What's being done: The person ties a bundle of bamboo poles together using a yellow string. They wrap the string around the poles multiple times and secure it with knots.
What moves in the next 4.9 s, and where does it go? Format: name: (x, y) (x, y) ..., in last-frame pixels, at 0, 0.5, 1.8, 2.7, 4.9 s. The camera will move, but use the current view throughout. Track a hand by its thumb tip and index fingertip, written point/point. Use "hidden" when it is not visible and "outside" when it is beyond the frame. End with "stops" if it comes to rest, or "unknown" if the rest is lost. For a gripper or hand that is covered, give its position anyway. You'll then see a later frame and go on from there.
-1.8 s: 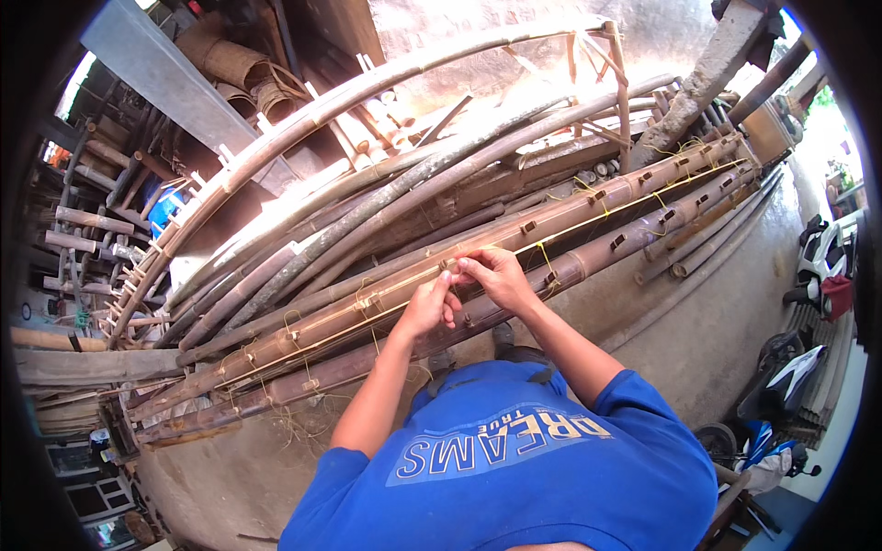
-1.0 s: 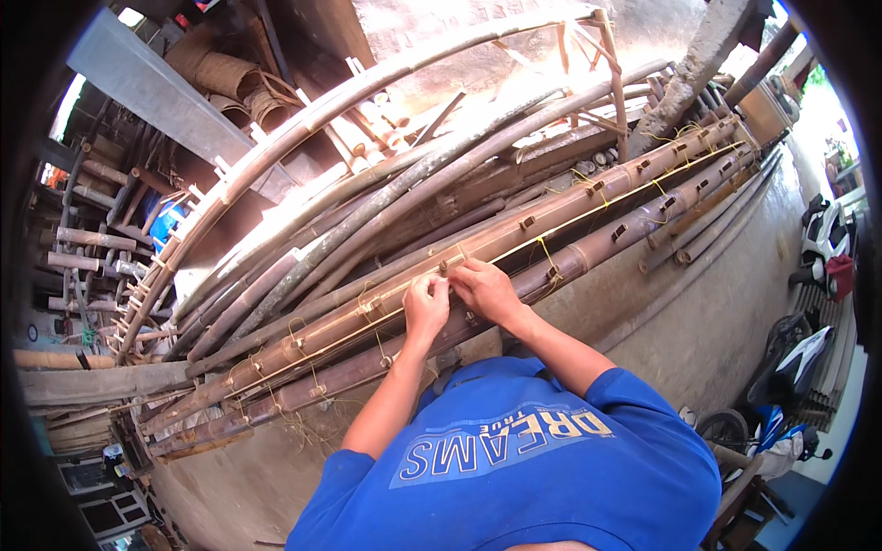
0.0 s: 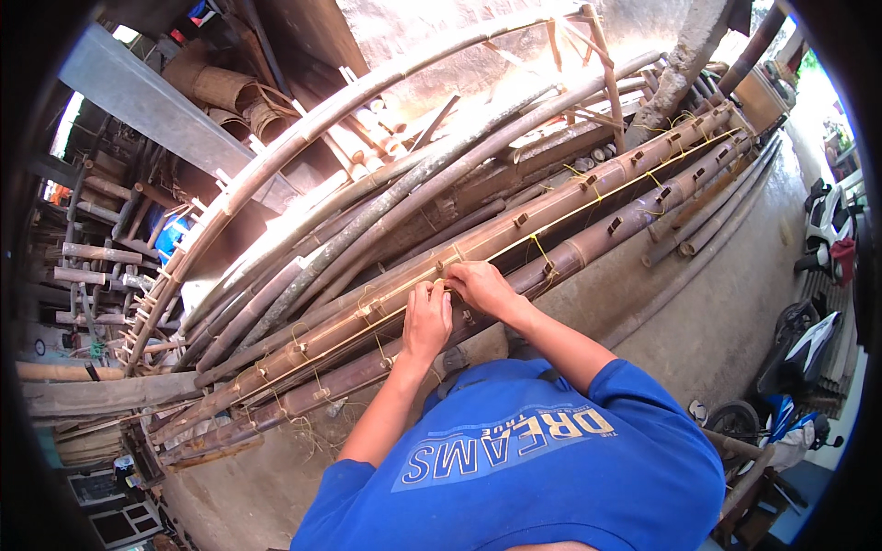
left hand: (449, 296)/(444, 284) (442, 282)/(441, 279) (444, 283)/(443, 281) (447, 286)/(443, 280) (438, 261)/(440, 271)
right hand: (449, 283)/(454, 276) (450, 279)/(452, 276) (462, 296)/(461, 288) (448, 278)/(447, 272) (447, 292)/(446, 282)

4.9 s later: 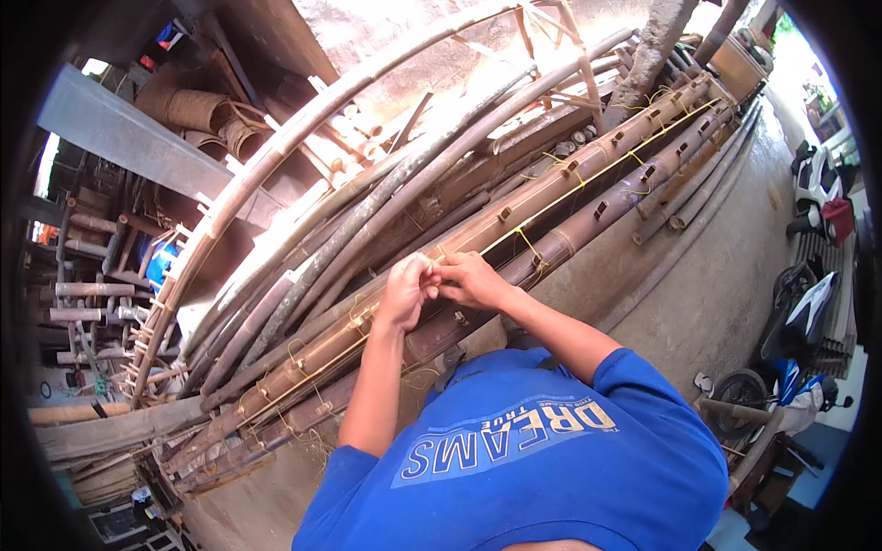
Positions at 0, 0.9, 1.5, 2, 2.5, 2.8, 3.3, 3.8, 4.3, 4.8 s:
yellow string: (360, 324) (366, 336) (371, 344) (393, 339) (366, 330) (348, 318) (350, 314) (380, 342) (365, 339) (376, 326)
left hand: (424, 261)/(427, 270) (413, 216)/(416, 231) (344, 293)/(341, 288) (385, 328)/(381, 325) (392, 313)/(387, 313) (385, 327)/(390, 323) (373, 326)/(376, 330) (357, 292)/(368, 293) (349, 293)/(346, 294) (368, 330)/(372, 333)
right hand: (437, 290)/(435, 280) (450, 286)/(460, 294) (404, 366)/(420, 354) (411, 357)/(422, 357) (364, 338)/(385, 337) (339, 299)/(357, 282) (345, 307)/(361, 300) (407, 364)/(417, 355) (360, 379)/(353, 371) (372, 348)/(371, 343)

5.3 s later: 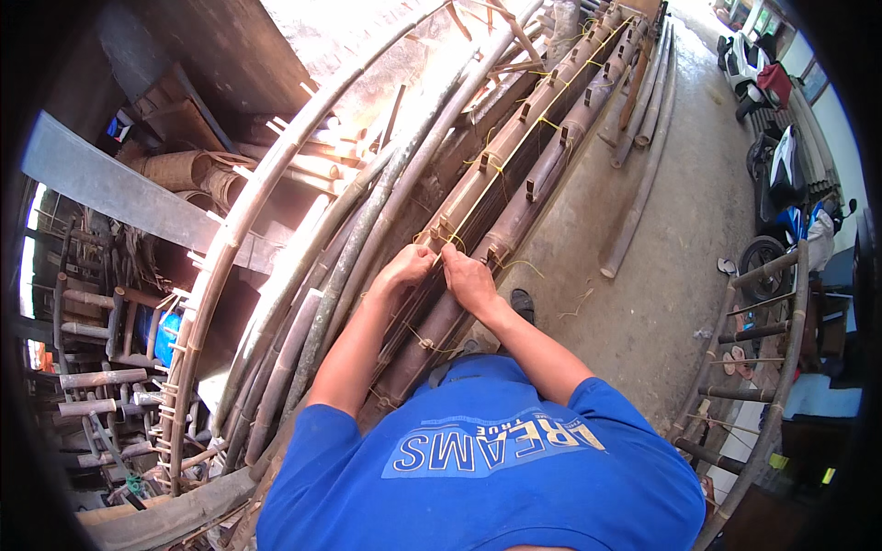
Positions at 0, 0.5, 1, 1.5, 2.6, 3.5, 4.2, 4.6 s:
yellow string: (449, 241) (434, 240) (451, 243) (435, 235) hidden (423, 230) (450, 214) (446, 227)
left hand: (440, 257)/(438, 266) (431, 245)/(435, 249) (457, 259)/(449, 258) (462, 256)/(451, 256) (464, 250)/(454, 246) (456, 238)/(455, 242) (454, 238)/(455, 239) (453, 231)/(455, 232)
right hand: (450, 267)/(450, 258) (445, 253)/(448, 248) (475, 228)/(485, 232) (436, 217)/(445, 238) (432, 245)/(446, 243) (415, 194)/(429, 196) (459, 215)/(457, 205) (453, 227)/(453, 222)

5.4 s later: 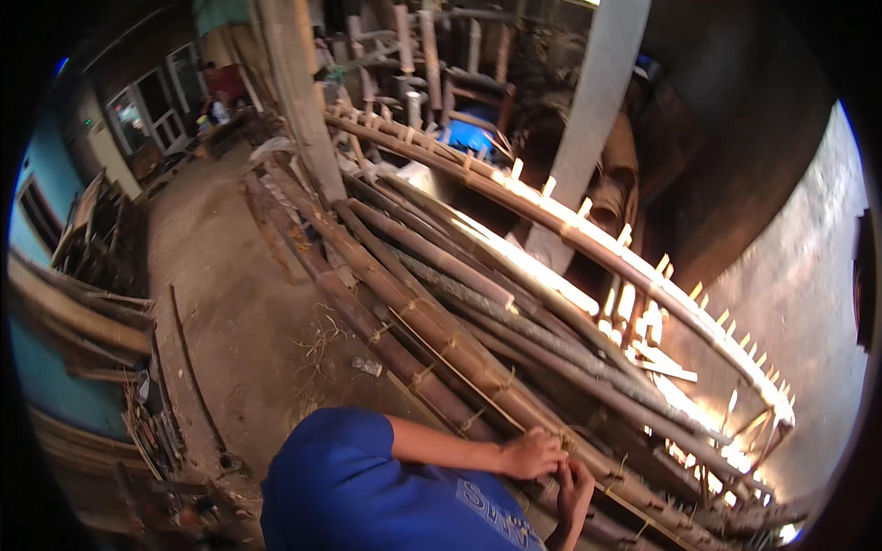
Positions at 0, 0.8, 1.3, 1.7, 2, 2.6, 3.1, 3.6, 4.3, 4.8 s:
yellow string: (566, 455) (548, 441) (549, 440) (553, 438) (560, 445) (554, 453) (578, 471) (567, 446) (555, 442) (555, 441)
left hand: (553, 469)/(557, 460) (556, 377)/(543, 384) (531, 415)/(532, 397) (545, 442)/(539, 437) (547, 453)/(547, 451) (546, 453)/(541, 454) (564, 474)/(553, 477) (587, 424)/(582, 424) (537, 457)/(540, 448) (544, 447)/(544, 444)
right hand: (563, 463)/(563, 466) (547, 470)/(548, 483) (553, 474)/(555, 478) (560, 453)/(570, 446) (546, 468)/(553, 461) (556, 466)/(553, 470) (597, 474)/(595, 471) (560, 459)/(561, 456) (549, 450)/(552, 449) (552, 450)/(555, 449)

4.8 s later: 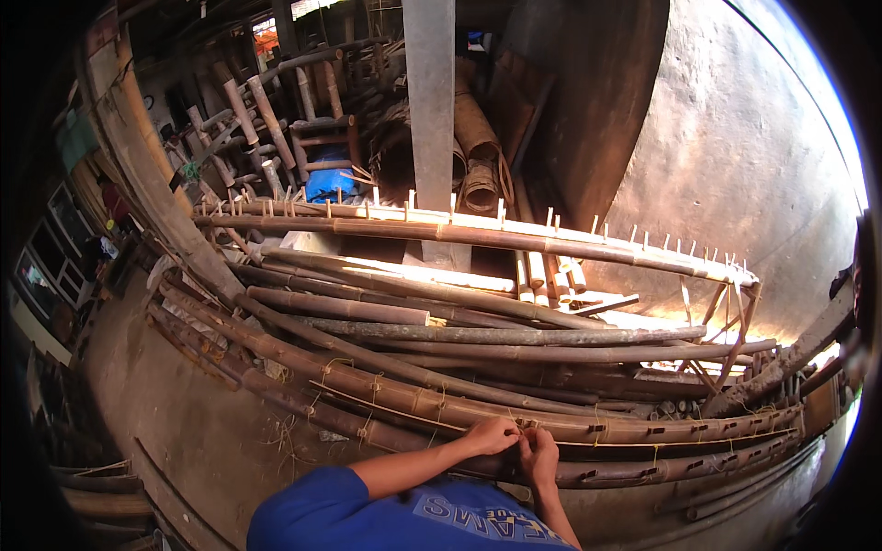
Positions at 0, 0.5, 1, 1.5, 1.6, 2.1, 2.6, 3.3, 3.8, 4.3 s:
yellow string: (524, 427) (526, 429) (528, 426) (531, 430) (535, 423) (526, 430) (521, 425) (529, 427) (510, 455) (519, 454)
yellow string: (441, 408) (441, 408) (441, 408) (441, 408) (441, 408) (441, 408) (441, 408) (441, 408) (441, 408) (432, 438)
left hand: (517, 436)/(517, 433) (522, 428)/(523, 432) (521, 416)/(520, 423) (520, 396)/(525, 407) (519, 419)/(519, 431) (509, 445)/(515, 430) (507, 433)/(505, 434) (520, 428)/(516, 434) (488, 443)/(494, 434) (454, 406)/(457, 398)
right hand: (524, 437)/(527, 434) (521, 441)/(525, 434) (517, 439)/(523, 440) (534, 441)/(535, 438) (536, 441)/(535, 437) (518, 439)/(520, 436) (520, 439)/(523, 436) (514, 437)/(520, 437) (503, 487)/(506, 484) (450, 485)/(454, 483)

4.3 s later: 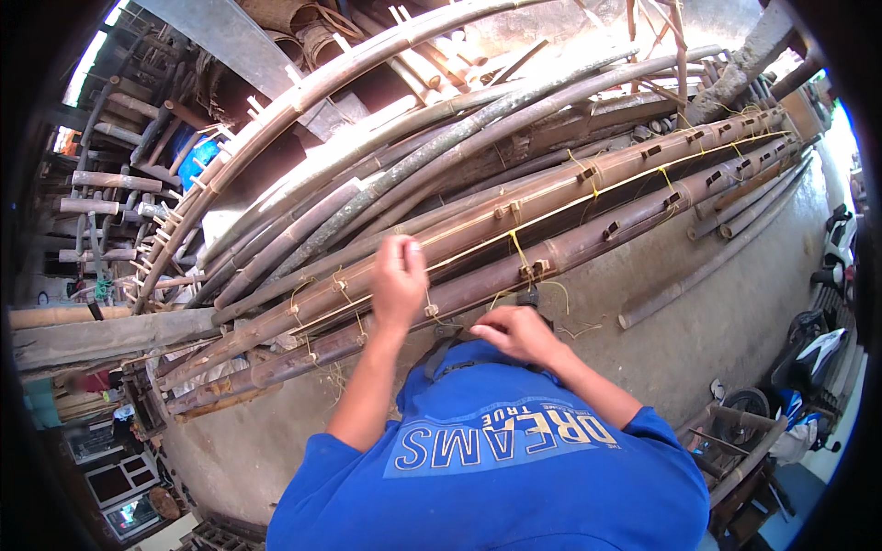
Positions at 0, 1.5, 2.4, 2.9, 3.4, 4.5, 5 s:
yellow string: (426, 293) (429, 269) (412, 259) (420, 267) (418, 265) (390, 261) (424, 230)
left hand: (418, 247)/(415, 237) (401, 241)/(398, 251) (398, 252)/(398, 262) (419, 286)/(414, 278) (429, 280)/(423, 274) (427, 282)/(423, 269) (429, 275)/(427, 271)
right hand: (477, 329)/(482, 323) (408, 330)/(400, 322) (419, 283)/(421, 281) (458, 267)/(452, 269) (425, 235)/(424, 258) (376, 232)/(392, 258) (400, 193)/(405, 214)

